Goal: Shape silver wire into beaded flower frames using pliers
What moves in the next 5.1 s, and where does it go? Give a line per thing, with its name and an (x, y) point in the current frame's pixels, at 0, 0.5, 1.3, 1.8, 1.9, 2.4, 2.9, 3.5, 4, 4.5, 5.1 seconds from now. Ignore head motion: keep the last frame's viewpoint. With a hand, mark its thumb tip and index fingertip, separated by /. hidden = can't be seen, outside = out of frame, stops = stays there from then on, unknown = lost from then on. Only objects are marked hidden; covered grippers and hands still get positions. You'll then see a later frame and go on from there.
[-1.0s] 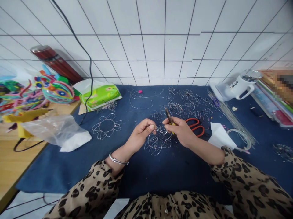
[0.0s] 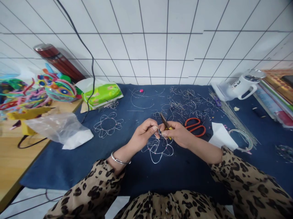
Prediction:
yellow-handled pliers: (167, 125) (169, 122) (167, 123) (168, 122) (170, 126) (178, 124) stops
beaded silver wire flower frame: (159, 145) (158, 145) (159, 144) (158, 144) (158, 145) (158, 146) (158, 142) (159, 142) (162, 142) (157, 140) (158, 142)
right hand: (163, 133)/(162, 130) (165, 129)/(164, 126) (164, 132)/(163, 129) (165, 127)/(163, 127) (165, 130)/(165, 127) (162, 133)/(157, 131) (165, 131)/(163, 129) (166, 128)/(165, 127) (166, 128)/(164, 126) (163, 135)/(163, 130) (163, 133)/(163, 133)

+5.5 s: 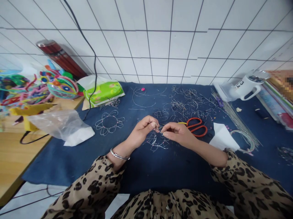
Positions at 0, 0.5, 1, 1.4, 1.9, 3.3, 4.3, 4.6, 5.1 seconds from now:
beaded silver wire flower frame: (157, 139) (159, 142) (158, 142) (158, 138) (159, 139) (160, 139) (155, 144) (155, 146) (159, 149)
left hand: (156, 123)/(157, 126) (158, 127)/(159, 130) (157, 127)/(158, 130) (155, 124)/(159, 127) (156, 124)/(158, 128) (158, 127)/(158, 128) (157, 130)/(156, 131) (158, 132)/(157, 132) (159, 133)/(159, 134)
right hand: (165, 134)/(163, 133) (163, 130)/(160, 128) (166, 127)/(165, 132) (168, 125)/(168, 130) (168, 125)/(168, 130) (170, 123)/(169, 127) (165, 128)/(165, 133) (163, 133)/(164, 135) (161, 139)/(162, 139)

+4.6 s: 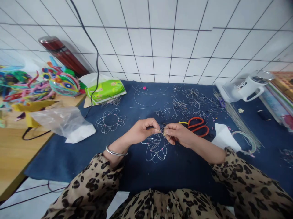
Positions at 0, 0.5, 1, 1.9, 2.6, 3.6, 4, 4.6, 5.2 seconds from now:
beaded silver wire flower frame: (157, 145) (160, 148) (160, 144) (161, 142) (164, 140) (164, 142) (165, 140) (165, 143) (164, 146)
right hand: (165, 132)/(166, 135) (162, 138)/(163, 138) (168, 126)/(162, 134) (168, 136)/(162, 133) (168, 134)/(164, 133) (164, 136)/(166, 135) (166, 135)/(166, 131) (171, 134)/(165, 133) (165, 135)/(164, 134)

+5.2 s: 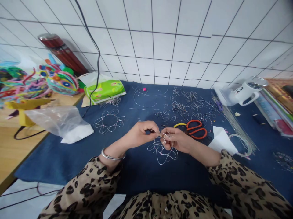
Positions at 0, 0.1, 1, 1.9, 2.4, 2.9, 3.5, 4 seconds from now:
beaded silver wire flower frame: (163, 147) (163, 147) (162, 148) (163, 151) (160, 157) (160, 160) (161, 156) (157, 154)
left hand: (159, 135)/(158, 136) (159, 134)/(158, 136) (159, 136)/(159, 137) (160, 137)/(159, 137) (162, 140)/(160, 140) (162, 144)/(161, 144) (160, 142)/(160, 141) (161, 142)/(160, 141)
right hand: (165, 137)/(164, 136) (165, 136)/(164, 136) (165, 135)/(164, 134) (165, 140)/(165, 137) (166, 143)/(165, 141) (168, 147)/(166, 145) (168, 144)/(166, 142) (168, 147)/(169, 147)

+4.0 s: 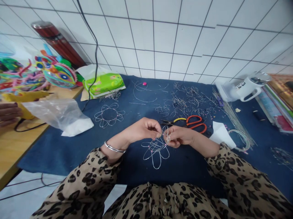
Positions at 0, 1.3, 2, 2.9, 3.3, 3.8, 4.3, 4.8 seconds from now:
left hand: (161, 136)/(160, 135) (156, 134)/(156, 134) (157, 135)/(157, 134) (157, 131)/(156, 131) (156, 131)/(156, 130) (158, 132)/(157, 132) stops
right hand: (168, 140)/(169, 141) (166, 130)/(164, 129) (165, 131)/(163, 131) (165, 133)/(161, 130) (165, 131)/(162, 132) (162, 133)/(160, 136) (161, 134)/(161, 135) (160, 137)/(162, 137)

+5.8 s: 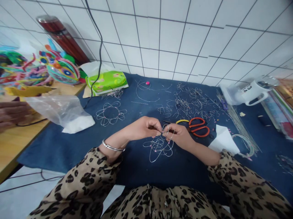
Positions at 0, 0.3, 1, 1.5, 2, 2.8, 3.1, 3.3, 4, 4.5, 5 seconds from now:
beaded silver wire flower frame: (160, 144) (160, 145) (164, 149) (165, 150) (164, 146) (166, 142) stops

